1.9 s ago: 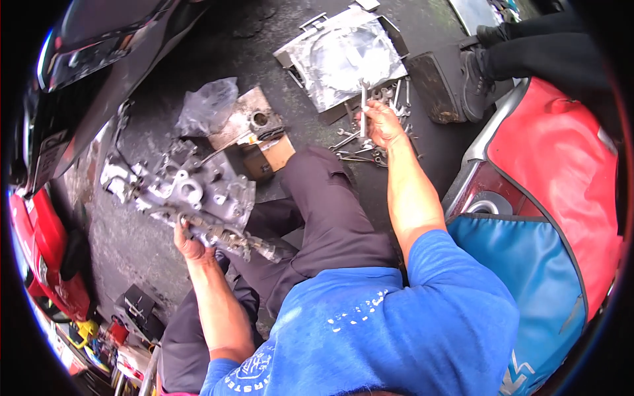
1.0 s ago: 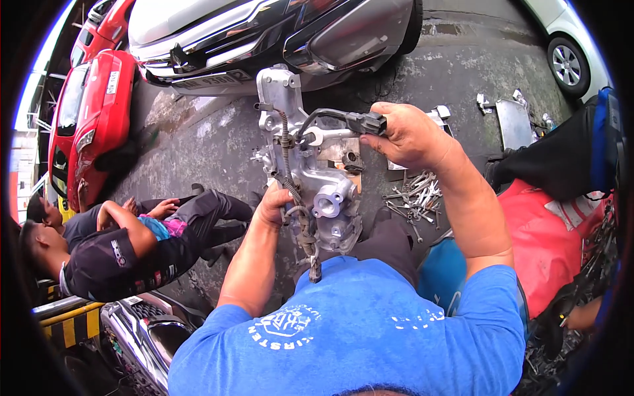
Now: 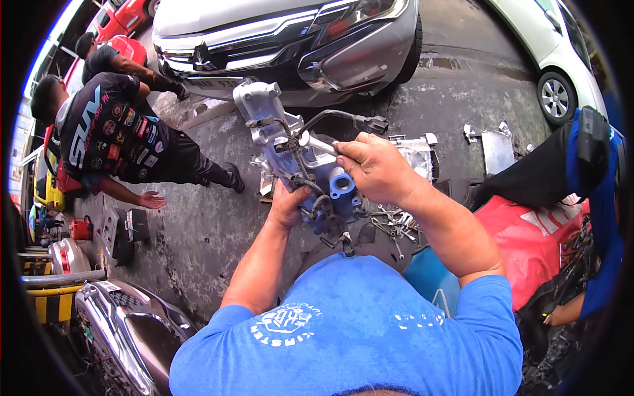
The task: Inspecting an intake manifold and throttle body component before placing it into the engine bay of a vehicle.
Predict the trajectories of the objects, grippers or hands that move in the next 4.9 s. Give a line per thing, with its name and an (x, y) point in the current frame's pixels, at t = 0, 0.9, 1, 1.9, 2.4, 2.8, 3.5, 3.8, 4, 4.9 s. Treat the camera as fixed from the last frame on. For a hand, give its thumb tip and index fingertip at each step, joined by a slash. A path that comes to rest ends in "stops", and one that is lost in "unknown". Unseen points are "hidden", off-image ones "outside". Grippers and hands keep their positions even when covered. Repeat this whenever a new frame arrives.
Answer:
aluminum intake manifold with wiring: (297, 158) (302, 155) (301, 155) (318, 139) (326, 136) (328, 138) (321, 148) (325, 139) (326, 141) (315, 145)
steel open-end wrench: (332, 149) (342, 146) (342, 143) (343, 129) (350, 124) (352, 124) (342, 134) (348, 128) (346, 128) (345, 123)
left hand: (308, 187)/(313, 163) (314, 185)/(315, 167) (317, 183)/(317, 166) (331, 168)/(323, 144) (339, 167)/(331, 144) (340, 172)/(331, 145) (336, 177)/(327, 148) (339, 173)/(331, 141) (339, 171)/(332, 141) (321, 179)/(337, 146)
right hand: (342, 157)/(340, 145) (350, 156)/(360, 152) (350, 152)/(359, 149) (336, 131)/(339, 116) (342, 129)/(343, 120) (349, 133)/(350, 130) (339, 139)/(341, 130) (344, 131)/(346, 126) (343, 133)/(344, 128) (348, 128)/(345, 117)

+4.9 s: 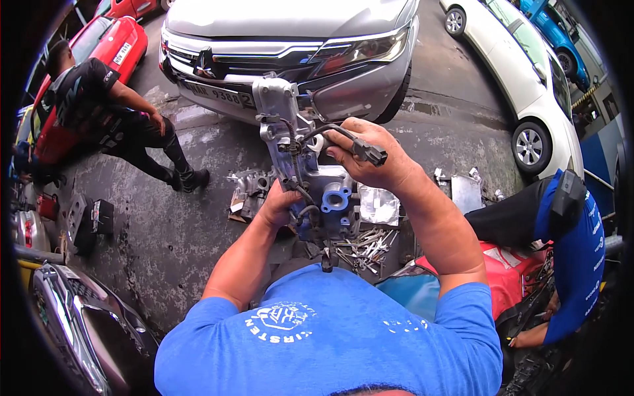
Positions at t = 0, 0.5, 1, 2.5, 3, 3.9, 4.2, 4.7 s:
aluminum intake manifold with wiring: (300, 163) (291, 165) (295, 172) (289, 175) (298, 173) (313, 159) (334, 157) (354, 139)
steel open-end wrench: (332, 146) (309, 152) (310, 160) (315, 147) (332, 152) (358, 137) (384, 135) (394, 144)
left hand: (302, 194)/(319, 168) (297, 201)/(310, 171) (298, 206)/(307, 174) (286, 207)/(306, 178) (297, 196)/(309, 178) (310, 179)/(328, 165) (333, 178)/(348, 164) (344, 154)/(352, 145)
right hand: (334, 151)/(333, 141) (316, 158)/(316, 150) (317, 165)/(315, 159) (326, 152)/(323, 142) (346, 162)/(347, 160) (372, 152)/(370, 136) (395, 146)/(392, 129) (399, 159)/(400, 157)

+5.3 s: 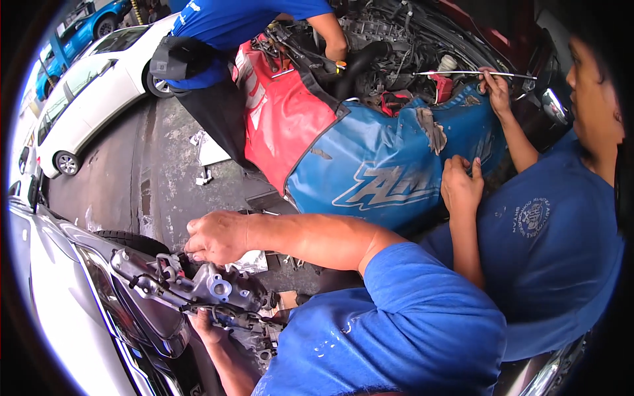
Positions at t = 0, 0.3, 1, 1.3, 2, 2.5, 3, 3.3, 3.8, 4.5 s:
aluminum intake manifold with wiring: (188, 287) (194, 268) (207, 264) (210, 259) (215, 265) (207, 265) (200, 267) (204, 267) (207, 263) (189, 276)
steel open-end wrench: (185, 255) (198, 234) (225, 234) (216, 220) (207, 222) (208, 238) (212, 235) (220, 234) (233, 240) (211, 233)
left hand: (201, 307)/(196, 286) (203, 293)/(200, 267) (210, 291)/(216, 263) (207, 284)/(216, 257) (211, 290)/(221, 262) (212, 289)/(213, 261) (209, 287)/(206, 260) (217, 292)/(211, 265) (223, 287)/(206, 269) (202, 296)/(199, 280)
right hand: (199, 260)/(198, 254) (212, 235)/(201, 227) (240, 234)/(239, 226) (235, 221)/(222, 208) (220, 217)/(204, 211) (222, 238)/(206, 234) (232, 266)/(230, 224) (249, 275)/(239, 230) (248, 262)/(238, 243) (227, 239)/(235, 247)

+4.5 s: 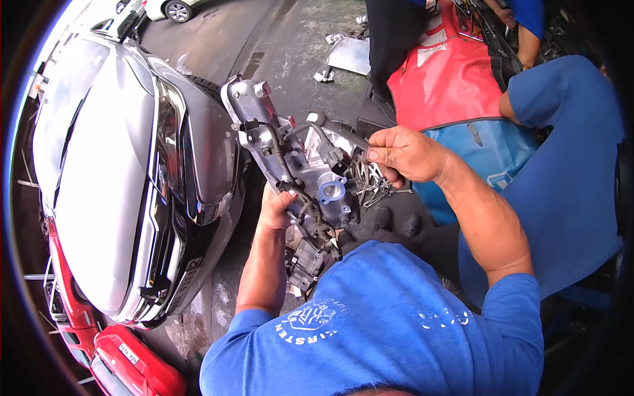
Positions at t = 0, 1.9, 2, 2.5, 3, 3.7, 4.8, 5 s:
aluminum intake manifold with wiring: (290, 163) (327, 175) (324, 170) (328, 171) (332, 159) (308, 152) (312, 145) (311, 144)
steel open-end wrench: (352, 139) (365, 154) (360, 152) (366, 157) (370, 148) (355, 128) stops
left hand: (294, 191)/(296, 171) (322, 210)/(327, 173) (324, 209)/(328, 173) (326, 205)/(322, 173) (326, 189)/(325, 158) (307, 178)/(316, 151) (327, 178)/(319, 145) (326, 178)/(320, 147)
right hand: (365, 154)/(367, 166) (375, 217)/(386, 163) (375, 213)/(382, 164) (373, 208)/(387, 173) (380, 176)/(385, 169) (374, 139)/(369, 121) (377, 146)/(385, 149) (379, 144)/(387, 147)

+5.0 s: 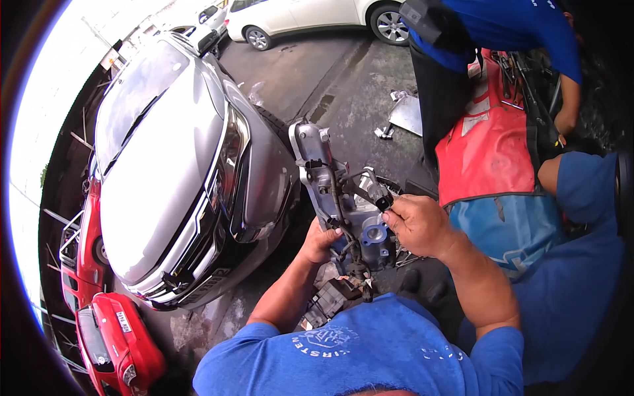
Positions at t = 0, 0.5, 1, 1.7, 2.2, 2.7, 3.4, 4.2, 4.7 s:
aluminum intake manifold with wiring: (338, 201) (332, 202) (336, 205) (336, 203) (330, 200) (330, 202) (341, 205) (340, 215) (354, 220)
steel open-end wrench: (372, 198) (393, 197) (385, 185) (381, 188) (378, 192) (373, 194) (390, 215) (385, 227) (401, 235)
left hand: (341, 231)/(347, 204) (340, 228)/(345, 203) (341, 233)/(351, 210) (333, 235)/(347, 209) (332, 237)/(352, 212) (344, 242)/(346, 208) (347, 250)/(355, 223) (347, 251)/(346, 236) (356, 247)/(357, 228)
right hand: (385, 212)/(393, 215) (398, 208)/(398, 202) (396, 202)/(394, 188) (401, 194)/(395, 180) (398, 202)/(396, 186) (387, 207)/(385, 194) (387, 260)/(409, 228) (387, 262)/(397, 234) (389, 254)/(399, 238)

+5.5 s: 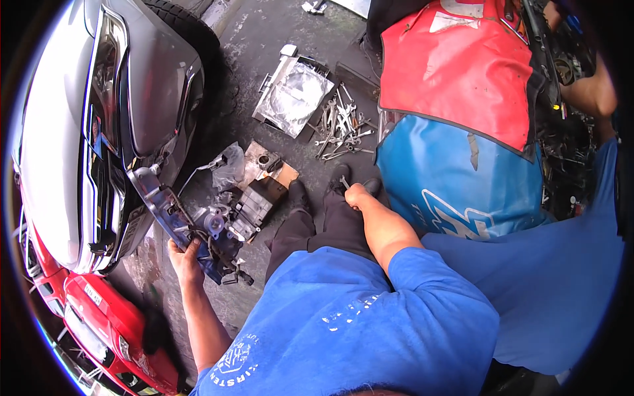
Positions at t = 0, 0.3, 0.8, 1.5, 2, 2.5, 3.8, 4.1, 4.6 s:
aluminum intake manifold with wiring: (188, 226) (186, 236) (163, 163) (165, 18) outside outside hidden hidden hidden
steel open-end wrench: (346, 184) (351, 151) (386, 113) (351, 50) outside outside hidden hidden hidden
left hand: (198, 236)/(186, 229) (194, 249)/(183, 243) (173, 177)/(163, 173) (177, 23)/(165, 26) outside outside unknown
right hand: (349, 193)/(349, 200) (345, 154)/(356, 147) (381, 101)/(385, 102) (348, 41)/(353, 48) outside outside unknown

